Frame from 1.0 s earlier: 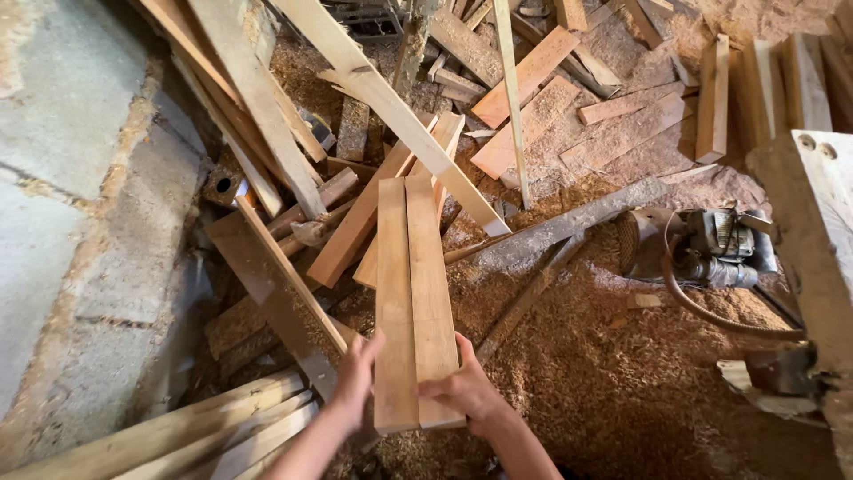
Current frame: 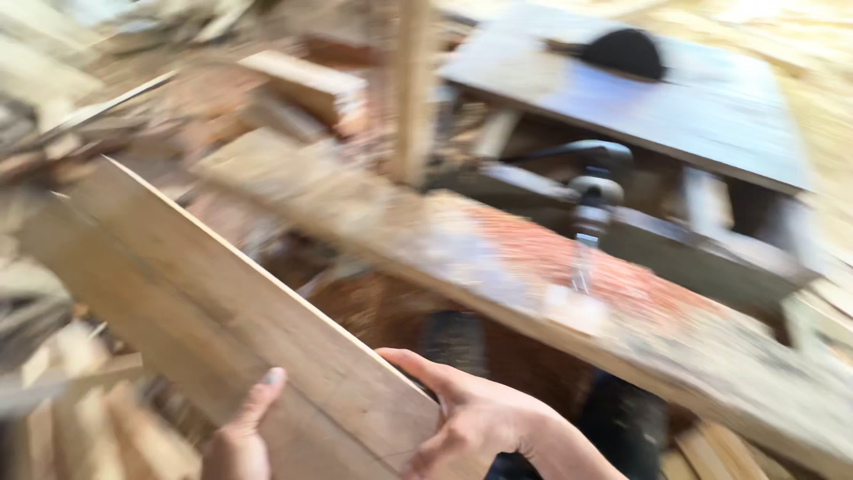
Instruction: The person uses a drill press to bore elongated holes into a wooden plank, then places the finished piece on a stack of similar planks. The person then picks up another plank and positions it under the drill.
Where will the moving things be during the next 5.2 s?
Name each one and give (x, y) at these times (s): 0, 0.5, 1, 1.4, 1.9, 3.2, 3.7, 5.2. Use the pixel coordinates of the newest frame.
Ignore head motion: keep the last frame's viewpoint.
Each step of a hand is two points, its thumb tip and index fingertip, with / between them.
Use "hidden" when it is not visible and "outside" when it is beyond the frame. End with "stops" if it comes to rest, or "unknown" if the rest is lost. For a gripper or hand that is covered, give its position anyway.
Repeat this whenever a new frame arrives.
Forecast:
pale wooden plank: (180, 353) (659, 249) (747, 335) (741, 343) (763, 324) (771, 306) (618, 304) (586, 340)
pale wooden plank: (253, 324) (738, 269) (833, 363) (822, 378) (852, 292) (796, 237) (796, 237) (768, 228)
left hand: (279, 377)/(260, 368) (710, 349)/(665, 303) (818, 367)/(765, 351) (765, 336)/(716, 311) (761, 324)/(744, 313) (725, 357)/(728, 336) (534, 184)/(516, 147) (455, 270)/(439, 250)
right hand: (410, 473)/(365, 363) outside/(778, 411) outside/(809, 454) (836, 461)/(810, 449) outside (738, 405)/(795, 356) outside/(722, 390) (752, 256)/(786, 231)

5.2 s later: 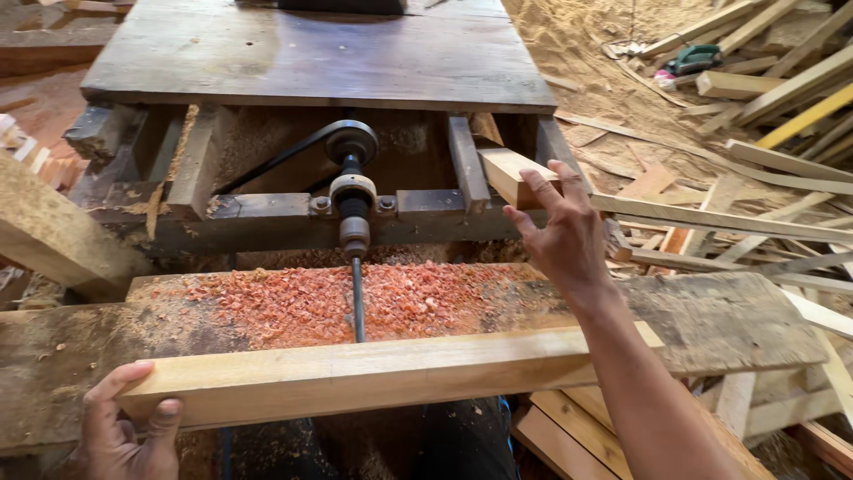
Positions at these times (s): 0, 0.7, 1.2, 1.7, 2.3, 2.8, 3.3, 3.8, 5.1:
pale wooden plank: (393, 373) (416, 358) (410, 375) (422, 368) (384, 388) (370, 393) (370, 386) (369, 392) (368, 372)
left hand: (174, 398)/(142, 376) (177, 393)/(156, 361) (182, 412)/(152, 375) (293, 430)/(238, 373) (254, 427)/(226, 370) (219, 443)/(220, 355) (259, 429)/(222, 347) (217, 408)/(215, 361) (263, 423)/(216, 354)
right hand: (508, 213)/(526, 175) (451, 348)/(454, 294) (446, 384)/(463, 340) (446, 389)/(463, 339) (435, 406)/(445, 351) (428, 432)/(430, 350) (407, 431)/(437, 348) (454, 369)/(453, 353) (392, 409)/(434, 343)

